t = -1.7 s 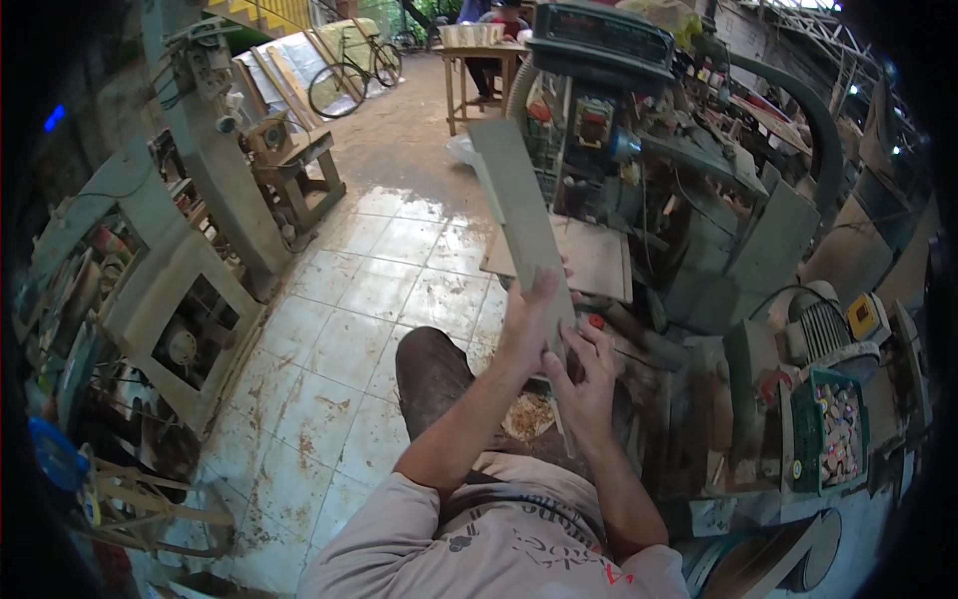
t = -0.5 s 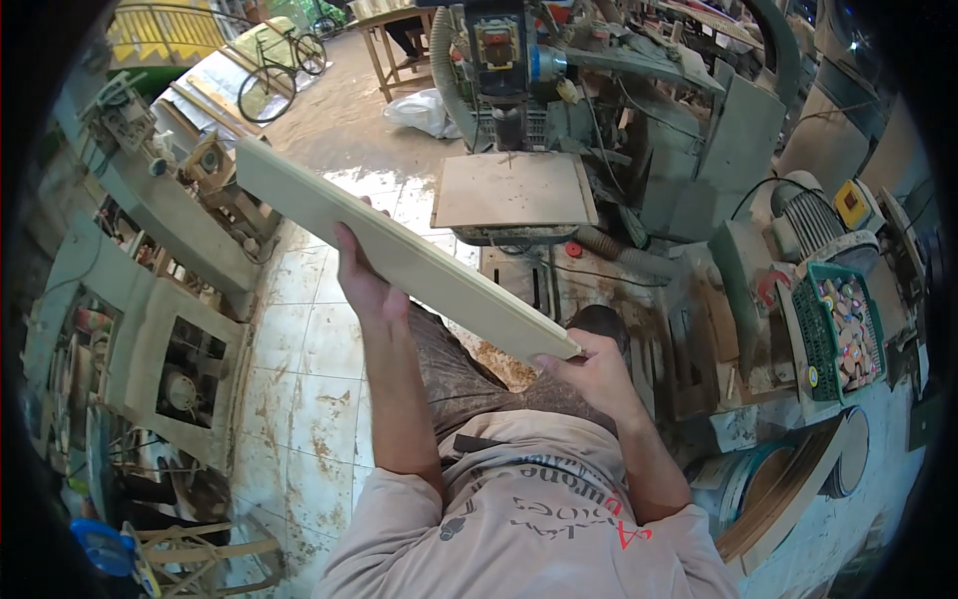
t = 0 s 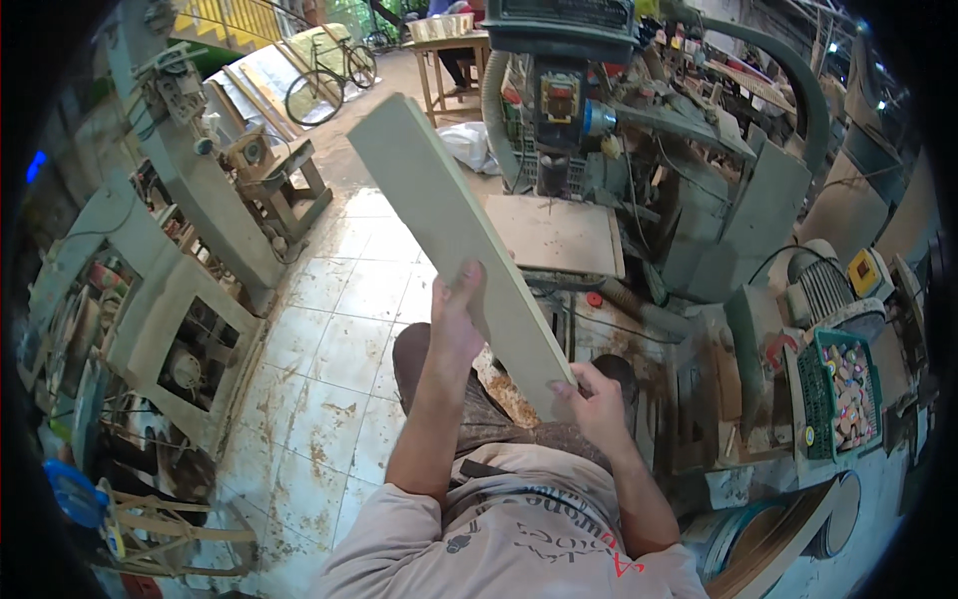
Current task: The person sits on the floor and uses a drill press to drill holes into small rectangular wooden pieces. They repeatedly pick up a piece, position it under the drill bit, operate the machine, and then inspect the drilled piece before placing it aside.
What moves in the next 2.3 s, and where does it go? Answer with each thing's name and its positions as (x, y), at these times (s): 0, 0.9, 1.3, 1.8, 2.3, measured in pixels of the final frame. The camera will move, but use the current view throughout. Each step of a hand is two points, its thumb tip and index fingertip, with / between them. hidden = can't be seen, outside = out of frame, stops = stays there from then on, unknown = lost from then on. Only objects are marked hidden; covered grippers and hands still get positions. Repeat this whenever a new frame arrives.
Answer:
wooden drilling jig with edge strips: (482, 247) (589, 325) (563, 354) (538, 349) (472, 324)
thin rectangular wooden strip: (461, 247) (592, 317) hidden hidden hidden
left hand: (473, 265)/(485, 247) (538, 347)/(543, 323) (524, 354)/(550, 324) (520, 352)/(541, 319) (462, 333)/(465, 323)
right hand: (555, 385)/(557, 371) (657, 325)/(655, 292) (677, 351)/(647, 341) (565, 391)/(547, 386) (507, 342)/(499, 336)

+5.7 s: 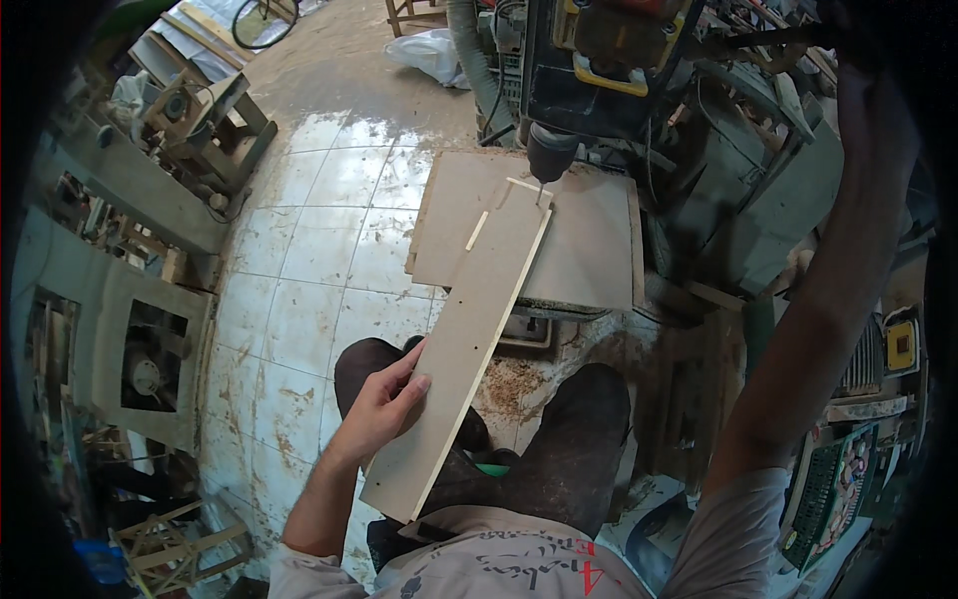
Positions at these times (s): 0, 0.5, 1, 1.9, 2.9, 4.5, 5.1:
wooden drilling jig with edge strips: (461, 344) (462, 343) (463, 342) (474, 350) (539, 252) (527, 224) (528, 223)
black drill press feed handle: hidden (833, 94) (807, 213) (767, 9) hidden (804, 26) (816, 43)

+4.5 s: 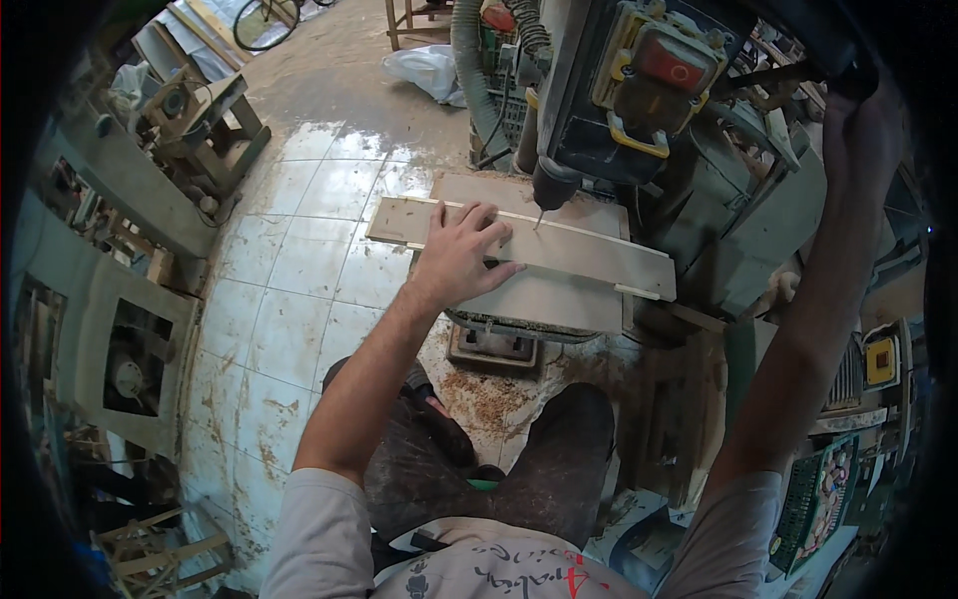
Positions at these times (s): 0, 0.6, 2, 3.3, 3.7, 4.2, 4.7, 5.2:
wooden drilling jig with edge strips: (524, 249) (525, 248) (525, 244) (548, 233) (542, 223) stops
black drill press feed handle: (801, 70) (811, 91) (743, 277) (728, 36) (754, 46) (791, 67) (798, 83) (807, 100)
left hand: (515, 268)/(503, 234) (515, 268)/(504, 233) (498, 269)/(495, 233) (509, 256)/(504, 219) (533, 250)/(515, 217) (537, 246)/(522, 214) (535, 247)/(517, 218) (534, 248)/(516, 219)

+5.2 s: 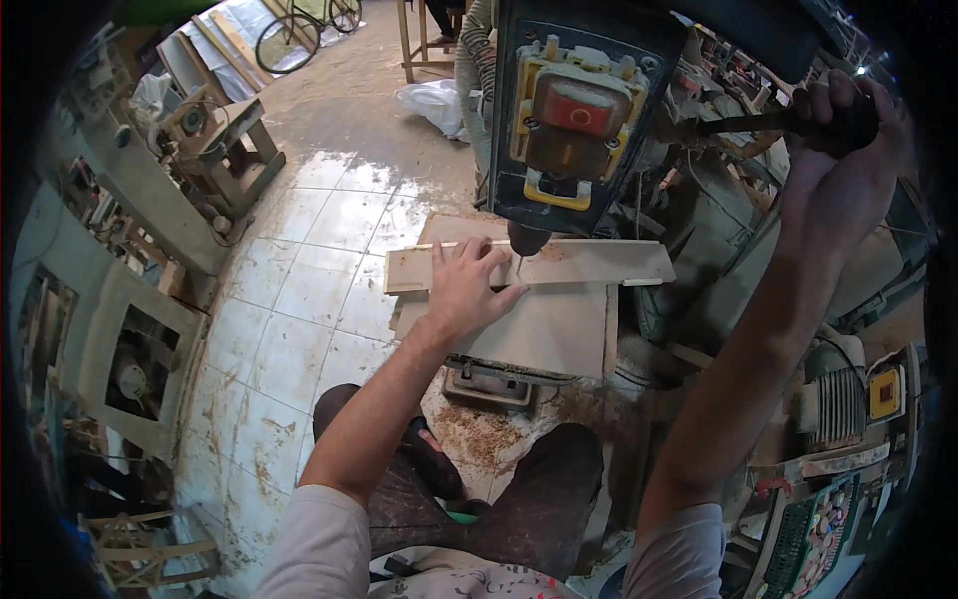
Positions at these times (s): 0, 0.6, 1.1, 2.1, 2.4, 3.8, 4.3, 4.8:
wooden drilling jig with edge strips: (528, 265) (536, 263) (534, 265) (459, 294) (433, 308) (403, 327) stops
black drill press feed handle: (790, 123) (769, 265) (713, 315) (735, 78) (702, 74) hidden hidden (784, 190)
left hand: (519, 290)/(503, 260) (518, 290)/(505, 261) (519, 290)/(507, 256) (488, 315)/(475, 276) (484, 319)/(479, 284) (453, 322)/(458, 289) stops
right hand: (874, 103)/(849, 82) (836, 358)/(821, 320) (752, 388)/(726, 387) (801, 0)/outside outside unknown

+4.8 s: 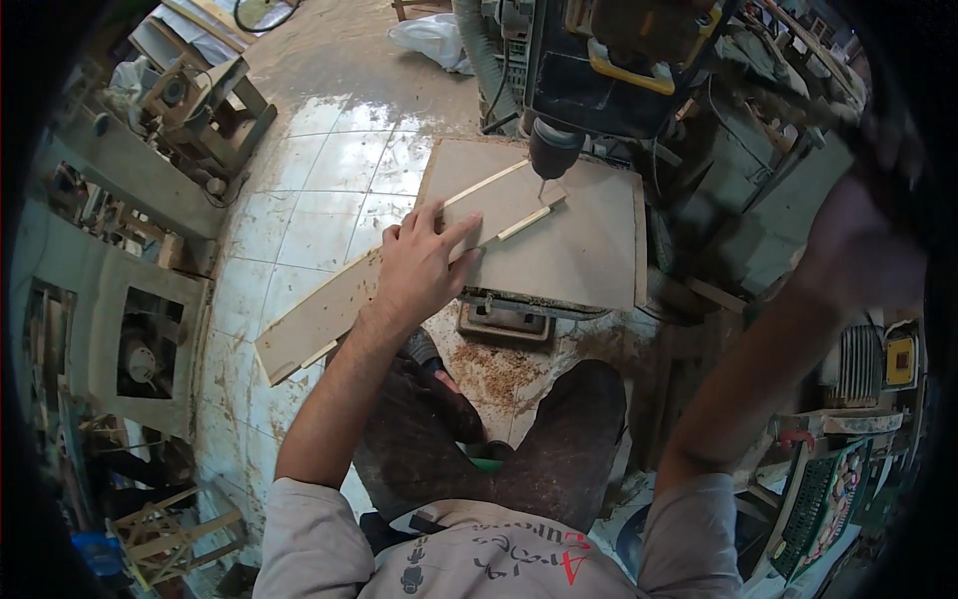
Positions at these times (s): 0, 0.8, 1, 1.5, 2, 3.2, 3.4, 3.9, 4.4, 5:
wooden drilling jig with edge strips: (415, 264) (413, 266) (414, 263) (385, 292) (513, 415) (338, 386) (323, 395) (315, 409) (328, 415) (341, 412)
thin rectangular wooden strip: hidden hidden hidden hidden (569, 307) (583, 377) (685, 398) (681, 430) (642, 443) (625, 433)
black drill press feed handle: (838, 127) (850, 141) (780, 5) hidden hidden hidden hidden hidden hidden hidden
left hand: (468, 255)/(473, 218) (470, 257)/(476, 221) (474, 258)/(479, 221) (475, 293)/(481, 261) (544, 429)/(565, 343) (310, 378)/(316, 328) (292, 388)/(301, 345) (262, 414)/(272, 344) (276, 428)/(286, 346) (282, 425)/(300, 339)

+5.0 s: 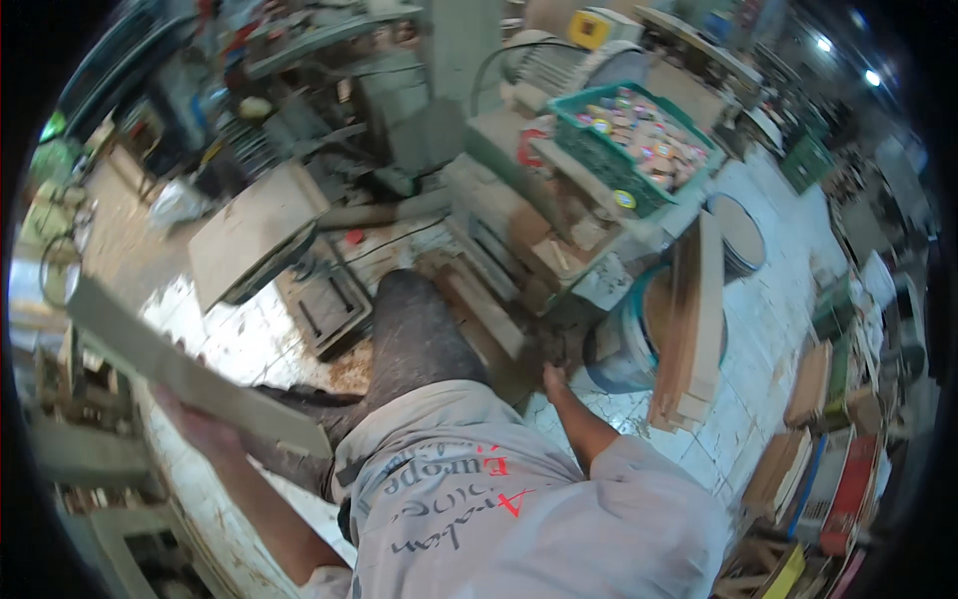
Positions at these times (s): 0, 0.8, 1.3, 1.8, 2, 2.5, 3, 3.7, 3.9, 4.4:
wooden drilling jig with edge strips: (187, 382) (192, 377) (185, 383) (180, 361) (211, 332) (198, 318) (200, 310) (201, 308) (205, 311) (195, 331)
thin rectangular wooden strip: (707, 317) (707, 300) (737, 259) (571, 161) (392, 188) (196, 289) (196, 296) (190, 292) (196, 300) (187, 320)
left hand: (152, 388)/(151, 355) (153, 383)/(154, 349) (142, 398)/(145, 355) (152, 393)/(154, 333) (172, 342)/(190, 282) (174, 321)/(199, 275) (175, 313)/(199, 267) (180, 317)/(201, 273) (183, 317)/(204, 274) (170, 332)/(183, 289)
right hand: (541, 358)/(558, 350) (690, 308)/(705, 308) (741, 278)/(731, 261) (622, 229)/(559, 213) (472, 269)/(441, 236) (259, 337)/(239, 286) (253, 339)/(233, 289) (256, 340)/(241, 298) (261, 345)/(243, 303) (261, 362)/(243, 322)

